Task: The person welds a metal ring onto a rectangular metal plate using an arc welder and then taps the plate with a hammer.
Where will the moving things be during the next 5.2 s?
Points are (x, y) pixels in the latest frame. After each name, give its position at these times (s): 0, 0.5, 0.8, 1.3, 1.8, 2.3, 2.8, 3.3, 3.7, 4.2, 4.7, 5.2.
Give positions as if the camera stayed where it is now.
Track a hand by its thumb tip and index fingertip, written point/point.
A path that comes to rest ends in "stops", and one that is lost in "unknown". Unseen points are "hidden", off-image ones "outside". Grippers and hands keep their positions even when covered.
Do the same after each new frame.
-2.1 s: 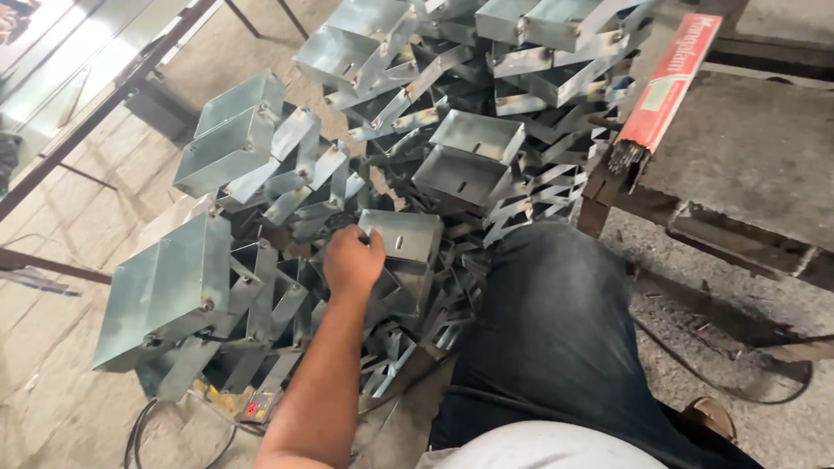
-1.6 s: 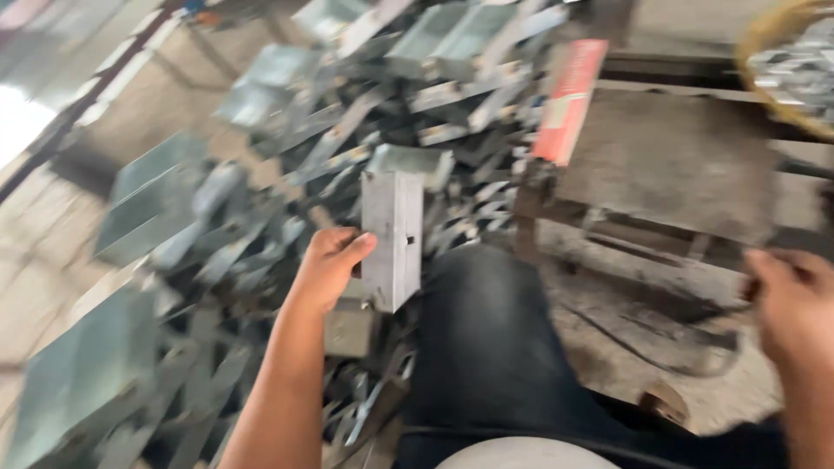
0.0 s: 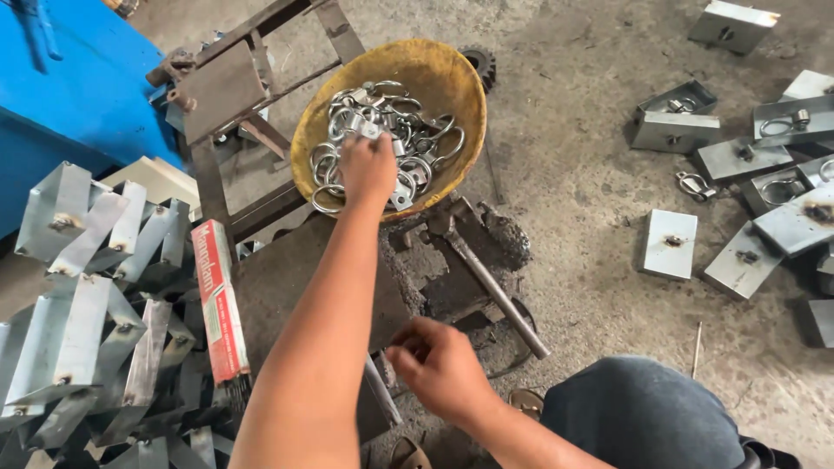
slotted rectangular metal box plate: (374, 397) (374, 397) (374, 397) (338, 374) (312, 371) (295, 317) stops
metal ring with bracket: (369, 132) (360, 276) (334, 314) (339, 324) (324, 319) (304, 292) (315, 283) (305, 282) (307, 287) (304, 292) stops
welding electrode holder with rod: hidden hidden hidden hidden hidden hidden hidden hidden (718, 210) (422, 299) (396, 306) (390, 320)
metal-handled hammer: (487, 279) (487, 279) (487, 279) (428, 235) (392, 262) (353, 361) stops
left hand: (388, 136)/(377, 138) (321, 246)/(330, 246) (301, 292)/(311, 293) (315, 312)/(312, 304) (290, 314)/(276, 302) (343, 351)/(326, 331) (318, 280)/(310, 273) (305, 282)/(300, 274) (302, 286)/(301, 280) (300, 293)/(298, 286) stops
right hand: (392, 355)/(399, 355) (410, 311)/(412, 290) (401, 327)/(405, 310) (481, 257)/(486, 232) (470, 260)/(484, 237) (477, 252)/(484, 233) (781, 329)/(799, 321) (738, 311)/(715, 314) (719, 176)/(701, 185) (390, 309)/(417, 275) (371, 337)/(393, 292) (367, 349)/(386, 300)

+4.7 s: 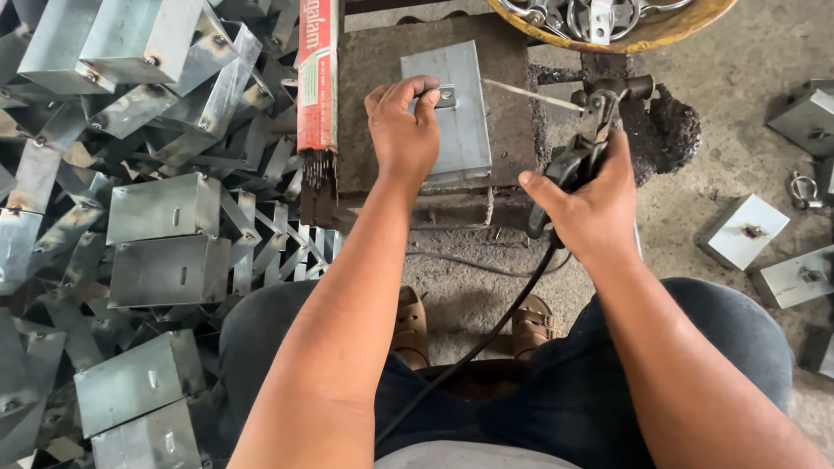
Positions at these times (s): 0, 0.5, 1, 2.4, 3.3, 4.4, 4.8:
welding electrode holder with rod: (576, 159) (554, 171) (556, 170) (559, 176) (574, 169) (553, 174) (581, 164)
right hand: (526, 177)/(577, 145) (515, 186)/(559, 150) (511, 189)/(550, 157) (518, 187)/(559, 143) (529, 178)/(570, 157) (515, 187)/(546, 163) (534, 174)/(572, 151)

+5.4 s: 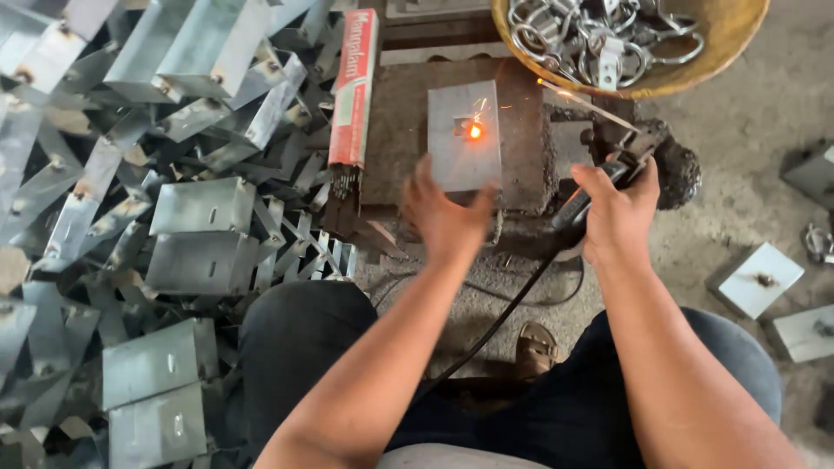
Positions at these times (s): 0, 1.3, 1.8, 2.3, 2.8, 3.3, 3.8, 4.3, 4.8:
slotted rectangular metal box plate: (464, 137) (442, 130) (441, 133) (506, 186) (501, 153) (456, 129) (458, 119) (454, 120) (450, 111)
metal ring with bracket: (464, 128) (435, 154) (434, 153) (489, 204) (488, 169) (487, 130) (493, 128) (489, 121) (485, 115)
welding electrode holder with rod: (602, 182) (633, 202) (820, 313) (800, 416) stops
metal-handled hammer: (623, 143) (623, 143) (623, 143) (623, 143) (623, 143) (623, 143) (617, 156) (526, 187) (538, 136)
left hand: (491, 186)/(424, 154) (379, 194)/(468, 191) (378, 189)/(463, 189) (418, 206)/(509, 232) (418, 174)/(448, 183) (458, 172)/(455, 165) (445, 166)/(452, 157) (449, 164)/(453, 151) (444, 158)/(445, 151)
right hand: (580, 168)/(611, 154) (601, 179)/(630, 160) (828, 254)/(812, 245) unknown

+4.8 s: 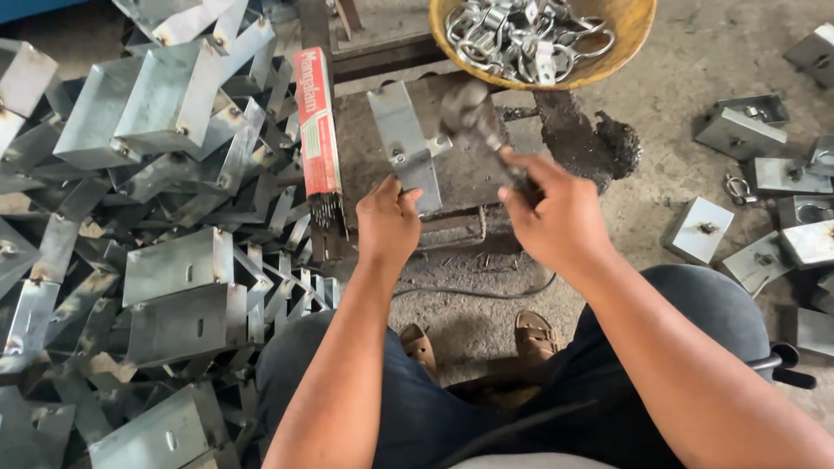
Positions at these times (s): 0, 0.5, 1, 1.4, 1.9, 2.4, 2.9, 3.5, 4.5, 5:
slotted rectangular metal box plate: (405, 146) (402, 145) (425, 179) (425, 175) (416, 173) (431, 190) stops
metal ring with bracket: (439, 145) (430, 145) (404, 181) (404, 179) (412, 154) (422, 180) stops
welding electrode holder with rod: (786, 363) (786, 363) (786, 363) (786, 363) (786, 363) (796, 372) (715, 207) (535, 238) (552, 233) (551, 237)
metal-handled hammer: (500, 156) (471, 178) (547, 193) (558, 178) (604, 222) stops
left hand: (408, 191)/(407, 184) (406, 193)/(404, 188) (439, 220)/(448, 202) (440, 216)/(442, 202) (422, 197)/(431, 203) (450, 228)/(460, 239) (476, 299)/(473, 299) (470, 330)/(461, 310) (470, 339)/(463, 320) (471, 342)/(463, 323)
right hand: (506, 192)/(510, 161) (493, 202)/(495, 168) (586, 207)/(585, 175) (589, 193)/(594, 164) (727, 202)/(746, 192) (760, 369)/(760, 352) (758, 172)/(717, 187) (504, 251)/(528, 215) (525, 257)/(532, 232) (525, 258)/(533, 239)

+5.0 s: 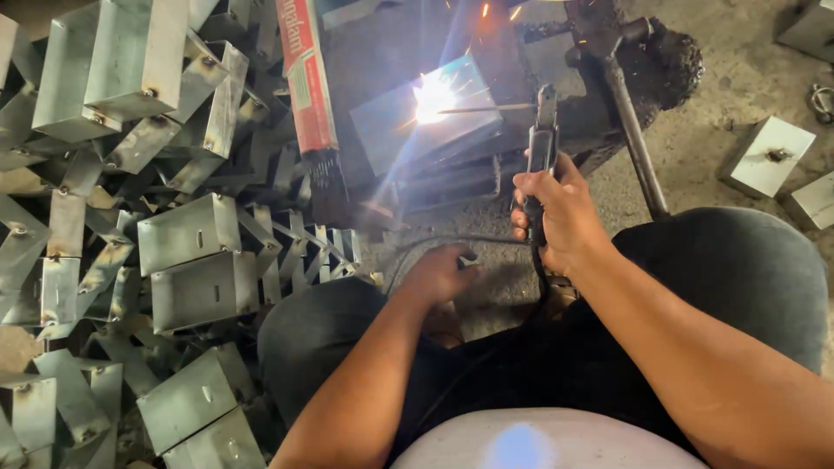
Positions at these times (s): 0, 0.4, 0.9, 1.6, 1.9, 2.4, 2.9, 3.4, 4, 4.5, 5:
welding electrode holder with rod: (541, 151) (537, 154) (539, 157) (534, 155) (557, 127) (398, 246) (377, 233) (376, 224) (376, 229) (376, 233) (365, 244)
left hand: (477, 274)/(470, 256) (475, 276)/(468, 260) (480, 276)/(471, 261) (484, 276)/(475, 260) (488, 276)/(478, 259) (490, 284)/(489, 265) (497, 288)/(491, 263) stops
right hand: (521, 181)/(531, 161) (521, 180)/(528, 159) (521, 185)/(530, 165) (518, 185)/(527, 166) (537, 158)/(558, 127) (437, 251)/(426, 215) (440, 234)/(425, 200) (444, 228)/(434, 191) (439, 229)/(428, 204) (449, 223)/(444, 185) (444, 233)/(434, 199)

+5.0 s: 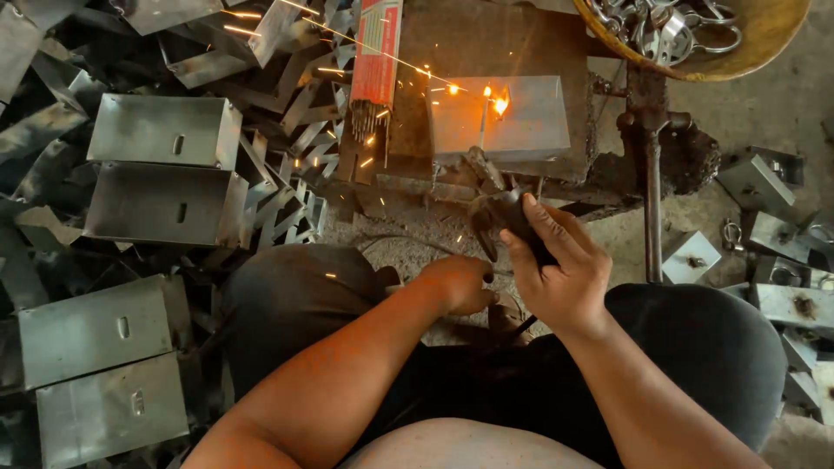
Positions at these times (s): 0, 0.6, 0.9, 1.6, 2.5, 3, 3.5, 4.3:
slotted rectangular metal box plate: (498, 119) (498, 119) (498, 119) (498, 119) (498, 119) (498, 119) (478, 101) (551, 135)
metal ring with bracket: (494, 100) (494, 100) (494, 100) (494, 100) (494, 100) (494, 100) (472, 88) hidden
welding electrode holder with rod: (506, 215) (508, 206) (513, 199) (517, 204) (529, 196) (629, 199) (747, 343) (626, 331)
left hand: (493, 302)/(486, 278) (495, 300)/(487, 277) (497, 298)/(492, 275) (496, 297)/(489, 273) (499, 294)/(491, 270) (495, 287)/(493, 263) (432, 143)/(406, 49) (583, 142)/(630, 73)
right hand: (511, 232)/(528, 197) (515, 225)/(533, 188) (523, 221)/(540, 183) (524, 223)/(546, 185) (535, 217)/(557, 178) (631, 200)/(666, 174) (794, 358)/(765, 350) (630, 375)/(616, 368)

